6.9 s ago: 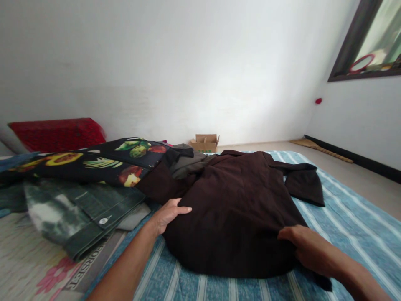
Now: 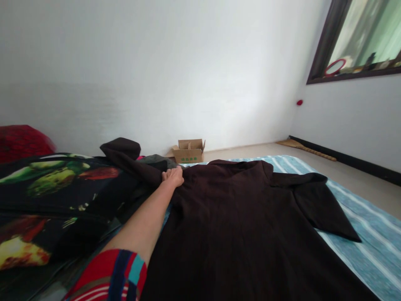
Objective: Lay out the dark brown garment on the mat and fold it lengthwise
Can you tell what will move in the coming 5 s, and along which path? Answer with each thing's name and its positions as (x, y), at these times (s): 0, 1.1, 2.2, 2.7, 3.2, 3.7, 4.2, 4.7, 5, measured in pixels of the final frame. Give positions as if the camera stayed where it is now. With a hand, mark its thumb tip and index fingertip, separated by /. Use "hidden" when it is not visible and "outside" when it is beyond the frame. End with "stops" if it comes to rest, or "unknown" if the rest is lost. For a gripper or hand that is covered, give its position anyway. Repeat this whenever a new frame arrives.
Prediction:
dark brown garment: (235, 230) (244, 258) outside outside outside outside outside outside outside
left hand: (180, 177)/(181, 173) (181, 226)/(184, 217) outside outside outside outside outside outside outside

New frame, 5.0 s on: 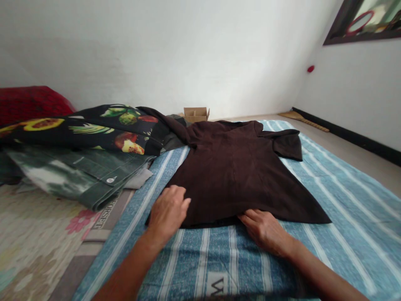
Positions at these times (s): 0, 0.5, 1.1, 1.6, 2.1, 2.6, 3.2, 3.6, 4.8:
left hand: (188, 202)/(187, 200) (233, 222)/(235, 223) (236, 216)/(237, 219) (234, 217)/(236, 220) (237, 218)/(237, 222) (237, 218)/(240, 222) (236, 222)/(239, 225) (236, 225)/(236, 231) (236, 229)/(236, 235)
right hand: (247, 224)/(238, 221) (245, 220)/(245, 227) (244, 222)/(242, 229) (250, 224)/(245, 223) (287, 223)/(281, 215) (306, 219)/(296, 214) (307, 222)/(299, 223) (311, 230)/(302, 225) (272, 234)/(266, 225)

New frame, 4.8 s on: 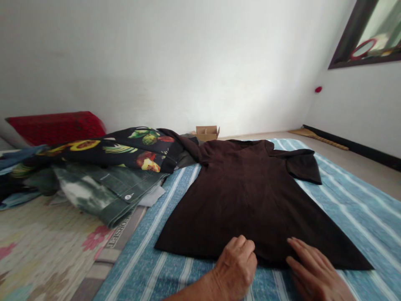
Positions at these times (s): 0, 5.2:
left hand: (253, 262)/(252, 269) (204, 160)/(200, 150)

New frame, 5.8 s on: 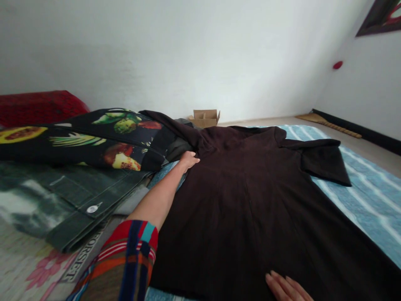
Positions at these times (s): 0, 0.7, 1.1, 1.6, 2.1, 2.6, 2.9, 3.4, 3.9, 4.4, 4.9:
dark brown garment: (248, 191) (252, 194) (252, 193) (251, 191) (255, 198) (255, 198) (255, 198) (250, 194) (249, 193) (251, 194) (256, 198)
left hand: (203, 160)/(199, 158) (202, 180)/(196, 180) (188, 203)/(185, 198) (180, 199)/(175, 197) (269, 261)/(266, 238) (268, 273)/(265, 234) (262, 268)/(265, 235) (260, 266)/(269, 235) (258, 271)/(266, 237) (262, 279)/(265, 264) outside

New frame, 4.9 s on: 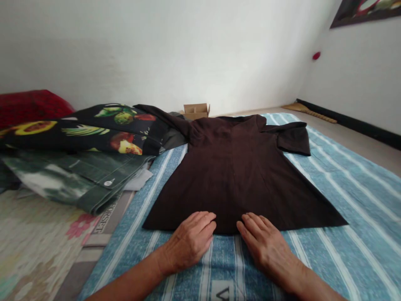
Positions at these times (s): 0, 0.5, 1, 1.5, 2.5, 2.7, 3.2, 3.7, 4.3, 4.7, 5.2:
dark brown garment: (232, 166) (230, 169) (231, 170) (233, 171) (233, 182) (232, 181) (233, 181) (230, 176) (233, 177) (232, 180) (230, 175)
left hand: (210, 235)/(219, 230) (200, 234)/(214, 229) (198, 226)/(207, 221) (162, 217)/(177, 209) (140, 244)/(161, 231) (140, 245)/(162, 231) (226, 228)/(235, 216) (250, 222)/(248, 198) (250, 224)/(249, 200) (250, 227)/(249, 201) (242, 162)/(239, 156)
right hand: (250, 238)/(235, 226) (243, 236)/(230, 224) (242, 230)/(230, 218) (242, 228)/(232, 226) (236, 260)/(237, 255) (236, 265)/(235, 254) (240, 256)/(235, 253) (312, 193)/(321, 199) (325, 211)/(336, 221) (322, 211)/(334, 223) (318, 214)/(326, 225)

